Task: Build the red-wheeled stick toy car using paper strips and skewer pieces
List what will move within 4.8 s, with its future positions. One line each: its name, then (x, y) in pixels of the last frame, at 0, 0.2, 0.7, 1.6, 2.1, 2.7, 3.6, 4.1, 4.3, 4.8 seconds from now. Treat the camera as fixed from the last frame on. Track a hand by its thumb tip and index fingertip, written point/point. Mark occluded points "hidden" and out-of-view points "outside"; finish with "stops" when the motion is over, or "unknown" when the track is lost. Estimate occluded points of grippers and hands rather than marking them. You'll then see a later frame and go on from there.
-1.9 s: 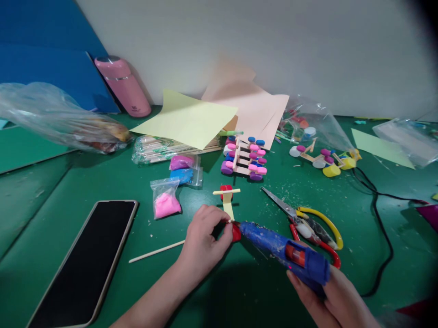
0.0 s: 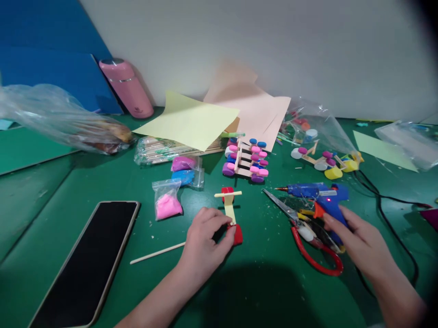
right hand: (325, 217)/(319, 214) (326, 210)/(323, 208) (252, 233)/(246, 227) (240, 229)/(235, 228) (240, 228)/(234, 228) (240, 228)/(234, 229) (241, 228)/(234, 229) (241, 227)/(234, 228) (241, 227)/(233, 228) (267, 224)/(260, 214)

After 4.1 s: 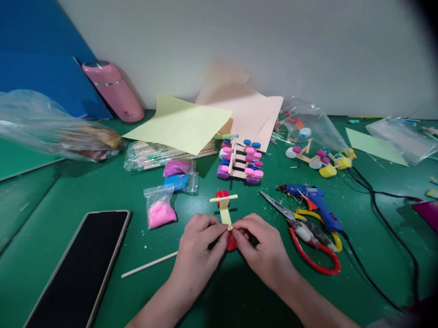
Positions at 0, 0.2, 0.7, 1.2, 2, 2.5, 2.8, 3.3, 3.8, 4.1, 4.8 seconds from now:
blue hot glue gun: (313, 198) (313, 198) (313, 198) (314, 197) (307, 237) (292, 238) (290, 237) (285, 237) (291, 229) (327, 194) (319, 194)
left hand: (226, 231)/(232, 233) (225, 232)/(232, 233) (226, 235)/(231, 230) (235, 245)/(232, 231) (237, 247)/(231, 233) (237, 247)/(232, 232) (237, 247)/(231, 232) (237, 246)/(231, 231) (236, 247)/(230, 232) (235, 247)/(231, 232) (224, 235)/(228, 237)
right hand: (237, 233)/(230, 234) (237, 233)/(229, 234) (263, 227)/(256, 218) (319, 214)/(327, 203) (313, 271)/(308, 264) (298, 271)/(291, 258) (294, 266)/(290, 255) (291, 264)/(285, 247) (295, 261)/(295, 256) (326, 218)/(323, 218) (265, 228)/(258, 222)

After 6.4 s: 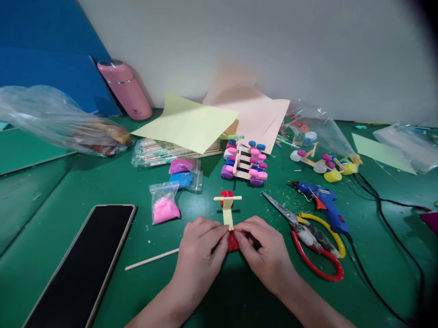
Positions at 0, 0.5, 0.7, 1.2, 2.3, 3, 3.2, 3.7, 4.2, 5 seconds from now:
long wooden skewer: (162, 257) (162, 257) (162, 257) (162, 257) (164, 258) (170, 254) (169, 254) (175, 254) (180, 255) (201, 260)
left hand: (228, 233)/(233, 234) (228, 233)/(233, 234) (227, 233)/(234, 232) (209, 233)/(219, 235) (187, 252)/(191, 250) (192, 246)/(195, 245) (191, 246)/(197, 245) (197, 249)/(202, 245) (204, 251)/(209, 245) (226, 255)/(230, 254)
right hand: (239, 233)/(232, 235) (239, 235)/(232, 236) (239, 235)/(232, 235) (253, 233)/(246, 225) (259, 236)/(254, 225) (225, 259)/(235, 222) (228, 250)/(234, 222) (234, 243)/(233, 223) (243, 236)/(239, 214) (254, 234)/(252, 206)

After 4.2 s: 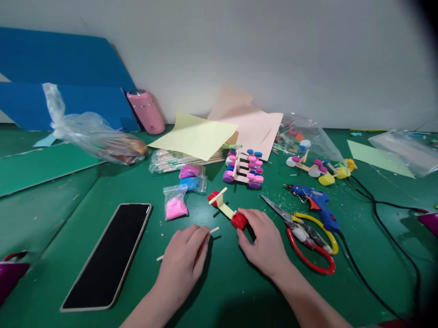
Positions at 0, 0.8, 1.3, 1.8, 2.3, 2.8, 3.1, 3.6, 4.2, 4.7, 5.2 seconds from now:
long wooden skewer: (188, 243) (206, 248) (246, 245) (262, 239) (265, 221) (263, 218) (262, 217) (261, 218) stops
left hand: (208, 240)/(213, 236) (226, 243)/(230, 244) (247, 246)/(251, 258) (259, 242)/(261, 244) (237, 231)/(238, 225) (238, 223)/(238, 211) stops
right hand: (242, 231)/(238, 211) (251, 227)/(248, 204) (253, 235)/(248, 234) (265, 242)/(250, 232) (265, 222)/(258, 220) (263, 219)/(254, 217) (263, 218)/(255, 217) (260, 217)/(254, 217) (259, 218)/(253, 217) stops

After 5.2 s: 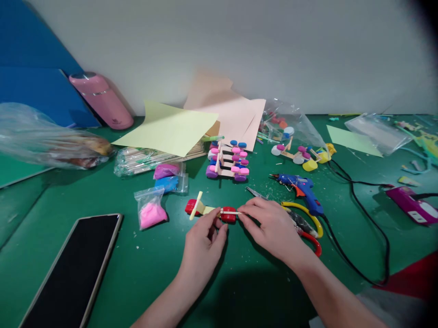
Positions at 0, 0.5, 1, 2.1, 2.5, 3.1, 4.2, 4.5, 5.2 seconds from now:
long wooden skewer: (245, 213) (245, 214) (246, 215) (246, 215) (261, 221) (248, 251) (262, 238) (243, 232) (236, 228)
scissors with red and yellow handles: (289, 220) (289, 220) (289, 220) (289, 220) (289, 220) (289, 220) (286, 219) (299, 225) (263, 266)
left hand: (224, 225)/(224, 211) (225, 224)/(224, 212) (225, 225)/(224, 212) (225, 226)/(223, 212) (227, 239)/(222, 233) (234, 256)/(243, 244) (243, 259)/(250, 273) (232, 253)/(239, 265) (213, 254)/(225, 256)
right hand: (242, 214)/(236, 215) (243, 215)/(237, 215) (243, 215)/(236, 215) (243, 216)/(236, 216) (258, 223)/(249, 221) (252, 256)/(247, 261) (301, 233)/(296, 214) (306, 240)/(296, 219) (273, 300)/(264, 242)

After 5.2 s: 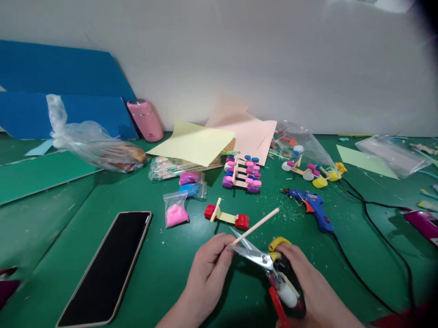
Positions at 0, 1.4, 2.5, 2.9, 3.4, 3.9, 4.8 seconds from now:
long wooden skewer: (253, 229) (264, 245) (262, 242) (261, 237) stops
left hand: (233, 249)/(243, 252) (241, 260)/(246, 269) (236, 255)/(236, 270) (238, 252)/(241, 263) (238, 253)/(240, 264) (238, 254)/(240, 268) (233, 256)/(236, 269)
right hand: (285, 307)/(276, 248) (276, 304)/(268, 261) (276, 302)/(266, 267) (274, 304)/(267, 265) (279, 303)/(269, 267) (276, 299)/(269, 268) (272, 296)/(264, 264)

